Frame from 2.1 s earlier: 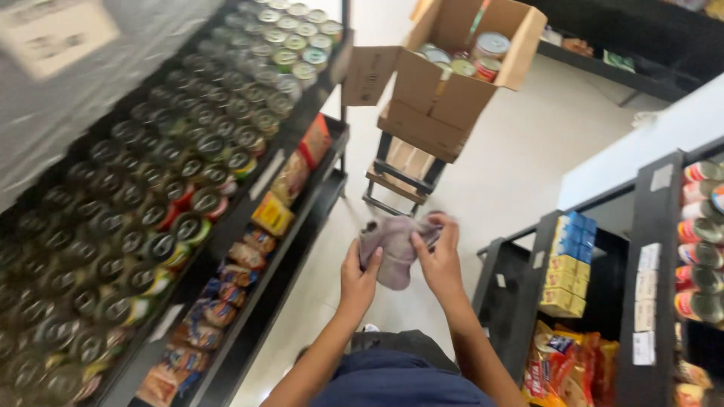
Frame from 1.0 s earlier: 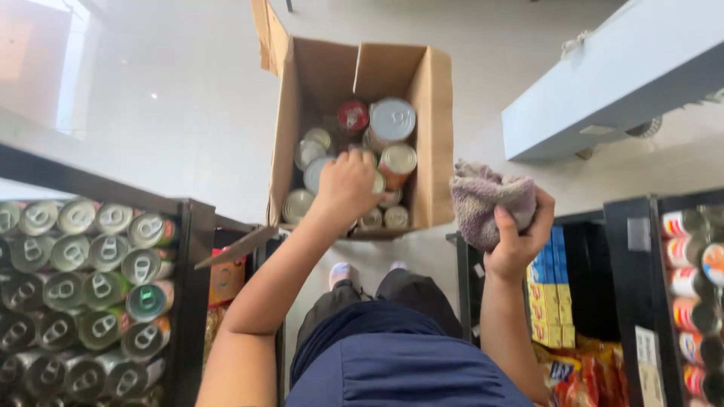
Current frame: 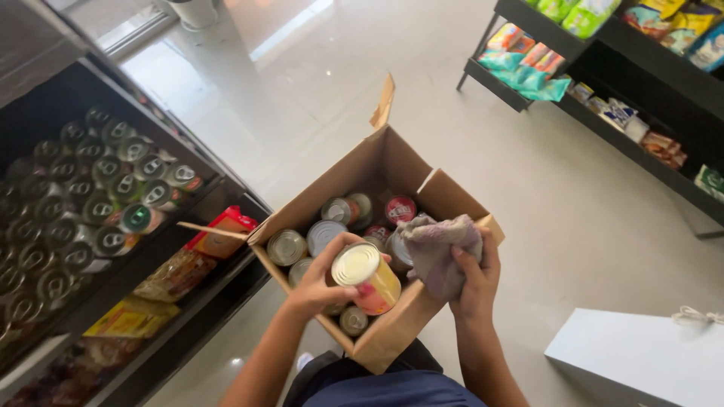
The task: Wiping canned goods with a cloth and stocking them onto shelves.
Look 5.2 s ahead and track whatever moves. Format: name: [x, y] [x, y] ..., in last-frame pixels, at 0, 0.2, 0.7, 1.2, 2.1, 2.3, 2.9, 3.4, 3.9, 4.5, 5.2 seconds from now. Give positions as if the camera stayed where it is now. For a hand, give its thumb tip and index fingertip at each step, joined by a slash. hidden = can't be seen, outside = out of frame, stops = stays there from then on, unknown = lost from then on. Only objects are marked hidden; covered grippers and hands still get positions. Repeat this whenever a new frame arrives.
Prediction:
purple-grey cloth: [439, 251] [418, 250] [296, 399] outside outside outside outside outside outside outside outside
yellow-orange labelled can: [365, 277] [374, 306] outside outside outside outside outside outside outside outside outside
left hand: [372, 304]/[376, 252] [387, 323]/[382, 267] outside/[325, 345] outside outside outside outside outside outside outside outside
right hand: [456, 248]/[465, 227] [431, 264]/[436, 232] [300, 399]/[300, 379] outside outside outside outside outside outside outside outside

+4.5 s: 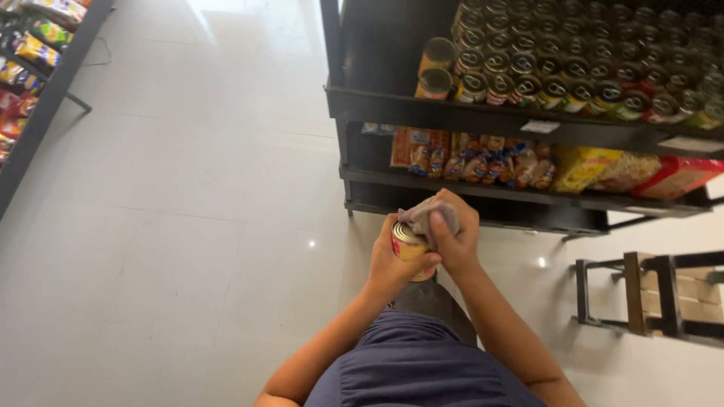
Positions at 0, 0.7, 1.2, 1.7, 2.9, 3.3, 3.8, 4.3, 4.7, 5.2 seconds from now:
purple-grey cloth: [431, 218] [429, 207] [430, 169] [431, 136] [439, 137] [483, 180] [602, 243] outside outside outside
yellow-orange labelled can: [413, 248] [389, 156] [395, 106] [404, 76] [440, 83] [461, 62] stops
left hand: [436, 257]/[412, 217] [396, 146]/[383, 132] [419, 103]/[388, 87] [429, 90]/[398, 60] [434, 97]/[424, 77] [461, 170]/[455, 166] [591, 230]/[586, 221] outside outside outside
right hand: [427, 221]/[424, 216] [426, 199]/[423, 187] [417, 125]/[423, 89] [413, 115]/[423, 108] [433, 121]/[448, 108] [503, 167]/[511, 156] [626, 236]/[624, 229] outside outside outside

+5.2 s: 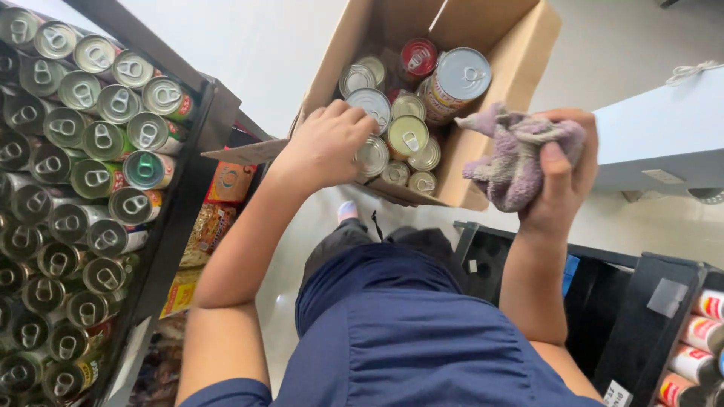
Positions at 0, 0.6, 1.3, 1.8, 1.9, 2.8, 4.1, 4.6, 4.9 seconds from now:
purple-grey cloth: [518, 156] [408, 108] [446, 143] [546, 108] [545, 121] outside outside outside outside
yellow-orange labelled can: [370, 156] [400, 132] [430, 107] [570, 165] [583, 183] outside outside outside outside
left hand: [363, 164]/[374, 129] [355, 165]/[358, 143] [395, 125]/[427, 98] [598, 140]/[508, 157] [611, 167]/[539, 192] outside outside outside outside
right hand: [556, 147]/[550, 129] [415, 86]/[405, 75] [458, 168]/[454, 152] [589, 91]/[498, 95] [583, 120]/[496, 116] outside outside outside outside

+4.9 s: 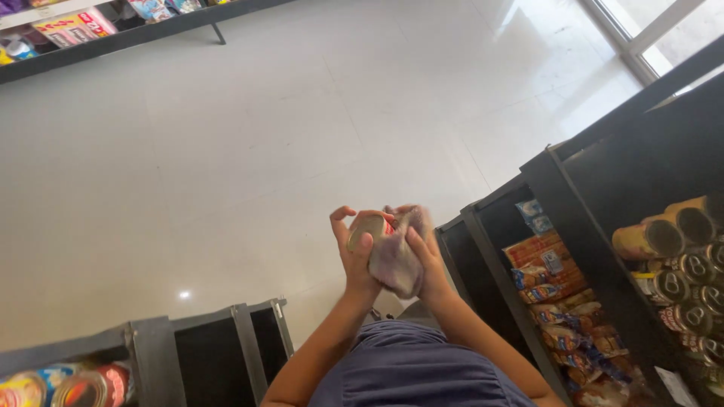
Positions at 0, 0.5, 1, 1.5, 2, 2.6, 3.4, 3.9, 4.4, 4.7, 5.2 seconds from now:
purple-grey cloth: [398, 256] [414, 197] [479, 153] [466, 179] [455, 206] [449, 255] [571, 265] [583, 247] [583, 242] [569, 242] [536, 284]
yellow-orange labelled can: [648, 241] [648, 241] [648, 241] [648, 241] [648, 241] [648, 241] [642, 222] [638, 210] [661, 212] [664, 221] [664, 221]
yellow-orange labelled can: [369, 232] [384, 164] [426, 130] [441, 125] [426, 180] [481, 184] [654, 230] [646, 231] [641, 223] [624, 222] [635, 236]
left hand: [359, 228]/[355, 209] [374, 175]/[392, 168] [431, 141]/[439, 140] [439, 174]/[452, 138] [434, 216]/[475, 177] [473, 240]/[502, 194] [640, 260]/[693, 200] [620, 217]/[631, 194] [626, 208]/[625, 203] [622, 228]/[618, 219] [550, 252]/[556, 247]
right hand: [413, 234]/[412, 216] [424, 182]/[424, 180] [494, 142]/[495, 138] [489, 177]/[468, 173] [459, 209]/[461, 200] [495, 238]/[465, 218] [584, 244]/[675, 244] [599, 231]/[664, 243] [597, 227]/[668, 249] [591, 242]/[637, 243] [557, 287]/[579, 286]

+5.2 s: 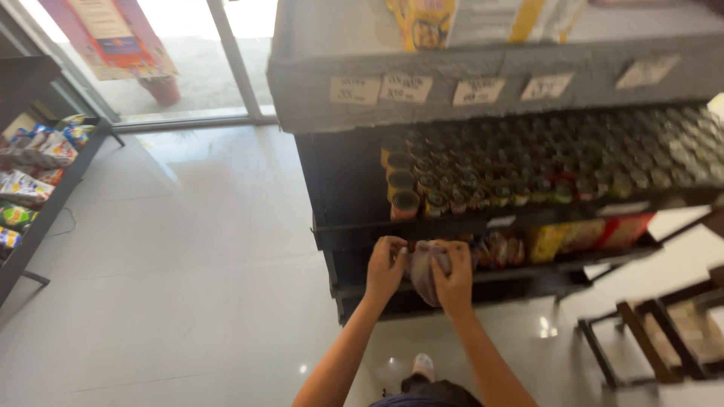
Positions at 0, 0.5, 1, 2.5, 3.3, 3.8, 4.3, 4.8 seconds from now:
purple-grey cloth: [428, 271] [519, 318] [679, 354] outside outside outside outside outside
left hand: [404, 250]/[401, 244] [516, 346]/[510, 307] [656, 358]/[663, 333] outside outside outside outside outside
right hand: [433, 257]/[436, 243] [538, 302]/[539, 299] [706, 351]/[704, 330] outside outside outside outside outside

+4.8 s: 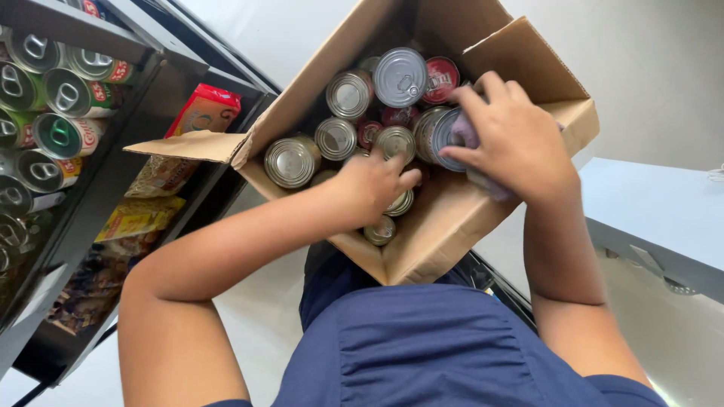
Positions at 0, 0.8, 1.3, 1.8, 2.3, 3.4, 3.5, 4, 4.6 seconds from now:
purple-grey cloth: [481, 153] [493, 138] [493, 140] [497, 130] [500, 157] [487, 304] [525, 309] [453, 368] [377, 363]
yellow-orange labelled can: [292, 161] [292, 161] [292, 161] [330, 160] [368, 160] [435, 280] [448, 306] [425, 364] [346, 336]
short can with gold pull-tab lid: [390, 194] [417, 92] [498, 95] stops
left hand: [382, 221]/[409, 170] [393, 109]/[441, 50] [380, 107]/[415, 39] [321, 161]/[325, 123] [379, 189]/[360, 114] [448, 297]/[444, 200] [459, 340]/[447, 210] [449, 375]/[402, 277] [314, 351]/[353, 310]
right hand: [444, 158]/[456, 101] [480, 110]/[492, 91] [481, 113]/[493, 96] [492, 106]/[502, 90] [532, 149]/[535, 112] [481, 308]/[493, 285] [539, 336]/[522, 280] [468, 380]/[457, 350] [379, 383]/[374, 397]

